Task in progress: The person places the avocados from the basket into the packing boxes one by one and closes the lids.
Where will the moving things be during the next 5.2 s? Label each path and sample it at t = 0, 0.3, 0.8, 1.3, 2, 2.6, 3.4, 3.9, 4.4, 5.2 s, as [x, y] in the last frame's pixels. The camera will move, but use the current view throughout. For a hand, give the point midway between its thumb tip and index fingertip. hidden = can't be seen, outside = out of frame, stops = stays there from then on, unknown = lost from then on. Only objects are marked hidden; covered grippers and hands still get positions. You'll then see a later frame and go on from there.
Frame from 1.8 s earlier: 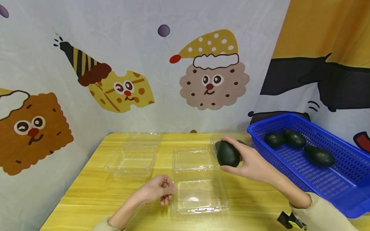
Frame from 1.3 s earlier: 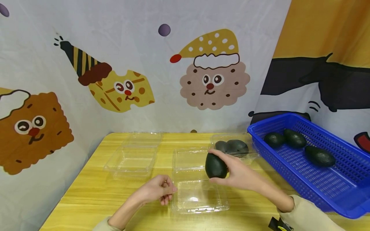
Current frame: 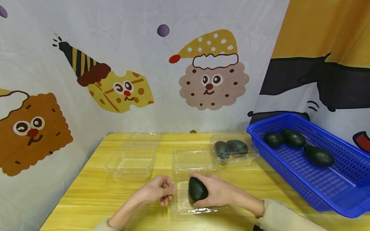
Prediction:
dark green avocado: [198, 190] [195, 191] [188, 191] [186, 190] [187, 190] [189, 188] [189, 185] stops
right hand: [190, 190] [188, 191] [184, 190] [184, 189] [186, 188] [192, 185] [210, 163] [223, 149] [241, 139] [263, 126]

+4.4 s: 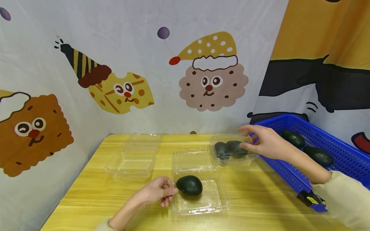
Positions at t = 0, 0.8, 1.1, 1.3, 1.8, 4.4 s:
dark green avocado: [320, 157] [320, 157] [320, 157] [320, 157] [320, 157] [309, 146]
right hand: [240, 139] [262, 126] [274, 124] [281, 123] [295, 128] [305, 146]

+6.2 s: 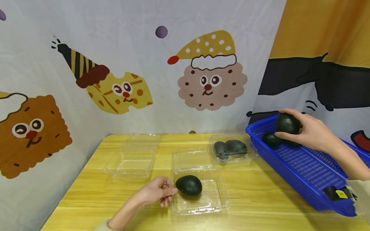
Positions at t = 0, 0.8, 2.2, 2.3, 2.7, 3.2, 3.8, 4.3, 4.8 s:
dark green avocado: [288, 124] [267, 134] [228, 163] [227, 164] [216, 175] [209, 183] [206, 188] stops
right hand: [281, 123] [259, 134] [222, 162] [221, 163] [209, 176] [202, 186] [199, 191] [197, 193] [196, 194]

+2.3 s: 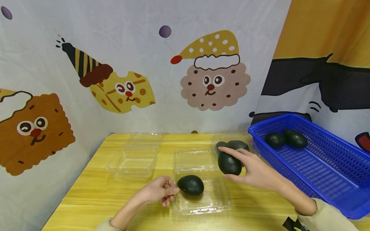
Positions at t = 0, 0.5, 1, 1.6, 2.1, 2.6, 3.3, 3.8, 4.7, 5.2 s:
dark green avocado: [230, 164] [218, 175] [211, 183] [208, 188] stops
right hand: [224, 163] [212, 176] [205, 186] [201, 191] [199, 193] [198, 194] [204, 182] [208, 173] [216, 168] [215, 171]

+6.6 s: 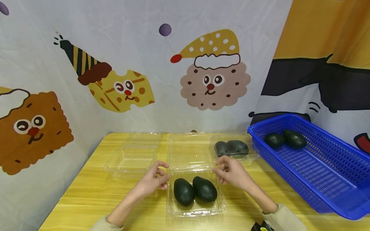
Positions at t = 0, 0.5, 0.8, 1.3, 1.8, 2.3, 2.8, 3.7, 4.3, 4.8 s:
dark green avocado: [184, 192] [184, 192] [184, 192] [184, 192] [184, 192] [184, 192] [184, 192] [183, 179] [182, 173] [182, 170]
dark green avocado: [205, 189] [205, 189] [205, 189] [205, 189] [205, 189] [205, 189] [205, 189] [202, 176] [201, 171] [201, 169]
clear plastic clamshell box: [195, 181] [195, 180] [195, 181] [196, 186] [196, 186] [196, 186] [196, 187] [194, 179] [192, 174] [193, 171]
left hand: [169, 172] [170, 171] [170, 171] [169, 171] [168, 170] [168, 172] [171, 186] [170, 183] [169, 180] [172, 187]
right hand: [215, 169] [216, 167] [216, 167] [218, 168] [219, 167] [219, 168] [220, 174] [218, 177] [218, 176] [218, 186]

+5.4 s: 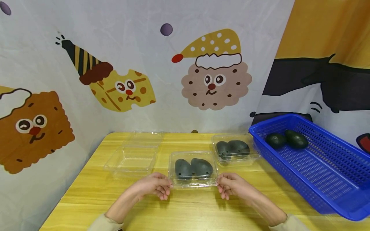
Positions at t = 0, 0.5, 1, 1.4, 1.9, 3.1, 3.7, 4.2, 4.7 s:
dark green avocado: [183, 169] [183, 168] [181, 163] [181, 157] [181, 151] stops
dark green avocado: [202, 167] [201, 167] [199, 162] [198, 156] [198, 150] stops
clear plastic clamshell box: [193, 170] [192, 169] [191, 163] [190, 157] [190, 151] [189, 148] stops
left hand: [173, 188] [173, 186] [172, 180] [172, 172] [173, 164] [174, 160] [171, 161] [154, 148] [138, 144]
right hand: [218, 185] [217, 183] [213, 177] [211, 170] [209, 164] [208, 160] [198, 164] [190, 164] [178, 162]

